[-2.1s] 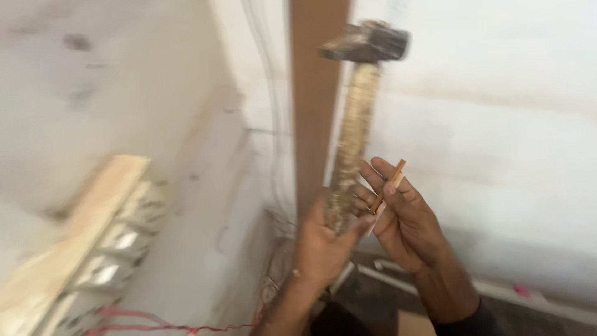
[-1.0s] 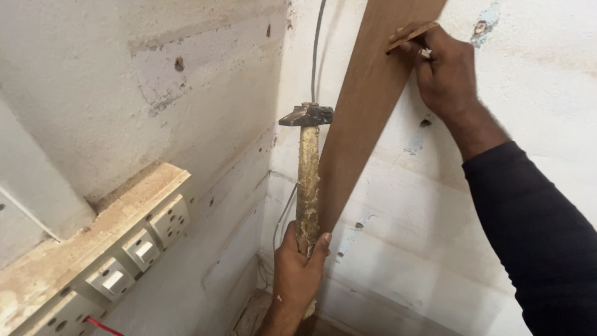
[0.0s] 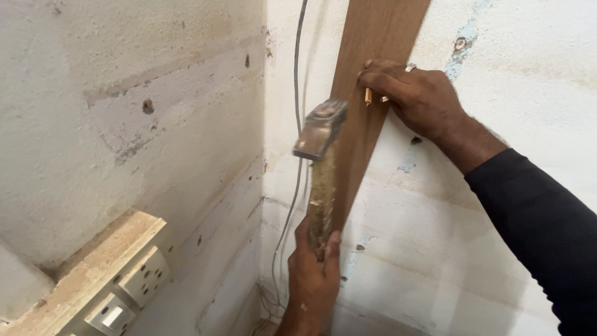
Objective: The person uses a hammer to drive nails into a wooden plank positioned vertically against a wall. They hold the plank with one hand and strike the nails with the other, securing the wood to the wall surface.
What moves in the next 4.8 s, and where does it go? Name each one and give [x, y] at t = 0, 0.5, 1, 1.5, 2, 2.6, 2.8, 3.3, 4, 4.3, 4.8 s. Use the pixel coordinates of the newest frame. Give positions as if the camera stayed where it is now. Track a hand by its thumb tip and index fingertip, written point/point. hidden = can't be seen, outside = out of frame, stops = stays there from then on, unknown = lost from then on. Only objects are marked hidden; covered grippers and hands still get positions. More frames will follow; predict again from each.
wooden-handled hammer: [323, 177] [334, 183] [327, 188] [312, 183] [311, 191] [318, 182] [329, 165] [335, 172] [328, 166] [336, 156] [324, 232]
thin pale wooden peg: [384, 98] [385, 97] [382, 95] hidden hidden hidden hidden hidden [373, 101] [376, 104] [374, 108]
left hand: [333, 240]/[313, 220] [344, 207]/[326, 192] [338, 207]/[322, 192] [327, 220]/[311, 206] [321, 234]/[308, 219] [327, 228]/[310, 212] [334, 216]/[318, 199] [337, 208]/[325, 192] [341, 199]/[327, 183] [344, 196]/[332, 184] [348, 195]/[335, 180]
right hand: [379, 84]/[365, 79] [377, 86]/[365, 78] [376, 86]/[363, 75] [471, 37]/[463, 10] outside/[565, 95] [371, 104]/[375, 78] [361, 83]/[360, 78] stops

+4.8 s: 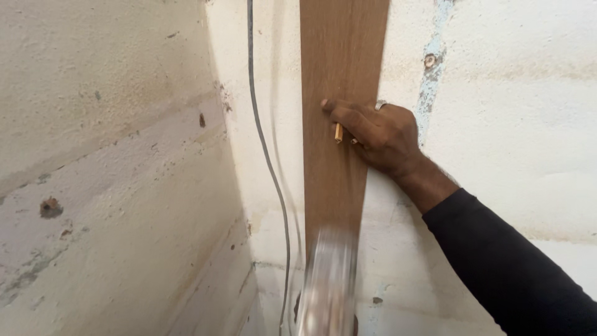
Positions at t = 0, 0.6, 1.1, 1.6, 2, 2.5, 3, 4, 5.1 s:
wooden-handled hammer: [328, 299] [318, 211] [314, 236] [339, 196] [336, 195] [322, 184] [300, 245] [320, 173] [327, 200]
thin wooden peg: [339, 132] [337, 121] [342, 119] stops
thin pale wooden peg: [354, 141] [354, 131] [368, 130] [381, 129] [384, 130] [384, 127] [387, 125] [390, 125] [386, 129]
left hand: [347, 245]/[328, 228] [333, 260]/[316, 248] [329, 277]/[309, 255] [339, 255]/[325, 240] [337, 249]/[325, 231] [329, 249]/[315, 227] [333, 246]/[318, 223] [332, 238]/[319, 220] [336, 241]/[323, 226]
right hand: [333, 117]/[331, 108] [336, 112]/[329, 99] [366, 115]/[379, 62] [358, 164]/[368, 63] [359, 175]/[369, 65] stops

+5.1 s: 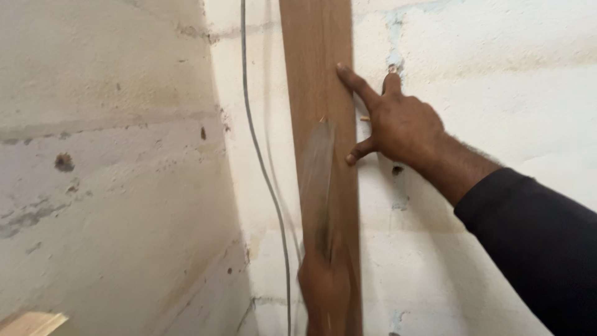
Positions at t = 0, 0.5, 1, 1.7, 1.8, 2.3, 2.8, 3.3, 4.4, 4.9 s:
wooden-handled hammer: [321, 201] [311, 180] [238, 237] [350, 187] [313, 257] [298, 314] [309, 138] [301, 213] [319, 284] outside
thin pale wooden peg: [365, 119] [367, 117] [369, 111] [367, 112] [367, 112] [369, 113] [372, 119] [402, 91] [378, 167] [366, 285]
left hand: [333, 240]/[320, 230] [335, 234]/[323, 227] [319, 246]/[309, 239] [334, 241]/[325, 238] [329, 247]/[320, 243] [325, 244]/[316, 243] [311, 218]/[292, 206] [287, 277]/[266, 259] [329, 321]/[311, 312] outside
right hand: [349, 164]/[344, 66] [351, 162]/[345, 66] [349, 162]/[342, 64] [353, 138]/[347, 64] [353, 150]/[345, 63] [353, 161]/[343, 65] [369, 152]/[353, 74] [396, 102]/[391, 94] [376, 178]/[366, 165] [364, 278]/[352, 285]

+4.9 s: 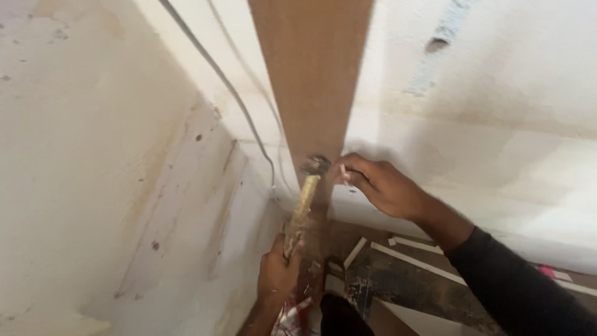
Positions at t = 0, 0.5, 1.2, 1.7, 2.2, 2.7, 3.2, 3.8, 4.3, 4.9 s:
wooden-handled hammer: [301, 213] [276, 233] [288, 246] [331, 284] [355, 266] [352, 265] [356, 247] [334, 306] [343, 314] [346, 263]
thin pale wooden peg: [344, 175] [286, 177] [274, 207] [287, 230] [299, 229] [314, 238] [312, 232] [312, 238] [311, 236] [313, 230]
left hand: [300, 244]/[289, 238] [280, 247]/[277, 252] [292, 269]/[284, 261] [347, 284]/[350, 290] [374, 265]/[365, 262] [364, 260]/[372, 255] [368, 242]/[373, 238] [345, 297]/[341, 296] [344, 306]/[346, 300] [362, 254]/[368, 251]
right hand: [343, 171]/[331, 169] [298, 166]/[284, 170] [282, 205]/[284, 205] [284, 222]/[281, 226] [300, 214]/[304, 214] [315, 215]/[312, 215] [312, 211]/[312, 206] [314, 221]/[309, 215] [310, 218]/[308, 216] [313, 212]/[311, 206]

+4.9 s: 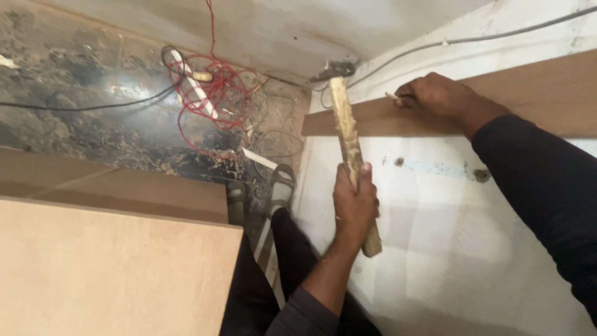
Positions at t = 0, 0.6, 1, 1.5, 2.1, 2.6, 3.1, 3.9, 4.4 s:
wooden-handled hammer: [350, 145] [357, 156] [336, 146] [318, 144] [356, 152] [316, 144] [369, 162] [366, 159] [339, 142]
left hand: [368, 166]/[367, 176] [369, 169]/[366, 173] [356, 162]/[356, 168] [347, 159]/[350, 166] [367, 166]/[366, 171] [354, 159]/[355, 167] [375, 171]/[373, 177] [370, 166]/[367, 169] [350, 152]/[354, 159]
right hand: [398, 105]/[398, 103] [397, 99]/[397, 100] [401, 116]/[405, 95] [437, 145]/[451, 87] [439, 145]/[451, 87] [436, 146]/[449, 89] [435, 145]/[447, 89] [438, 142]/[451, 89] [440, 145]/[458, 85]

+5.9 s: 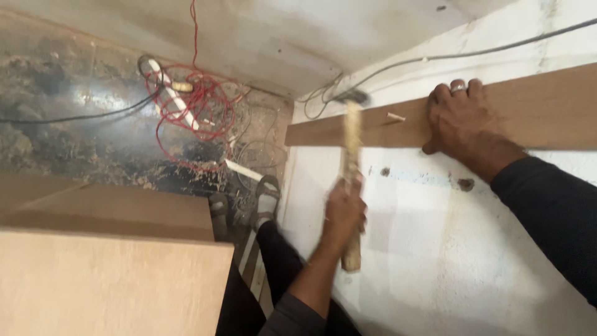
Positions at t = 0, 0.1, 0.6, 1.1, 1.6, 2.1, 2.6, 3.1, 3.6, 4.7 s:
wooden-handled hammer: [352, 168] [302, 152] [327, 169] [382, 186] [359, 160] [300, 153] [365, 179] [377, 184] [437, 173] [361, 195]
left hand: [359, 180]/[360, 188] [330, 166]/[338, 173] [343, 169]/[350, 178] [382, 189]/[381, 200] [370, 177]/[371, 191] [349, 172]/[357, 182] [371, 181]/[373, 201] [384, 187]/[382, 206] [415, 204]/[398, 180] [366, 228]/[351, 208]
right hand: [428, 157]/[441, 102] [428, 156]/[441, 104] [429, 161]/[443, 109] [430, 159]/[442, 105] [440, 160]/[451, 99] [441, 162]/[453, 101] [443, 159]/[451, 98] [442, 158]/[452, 97] [500, 127]/[507, 97] [443, 98]/[449, 93]

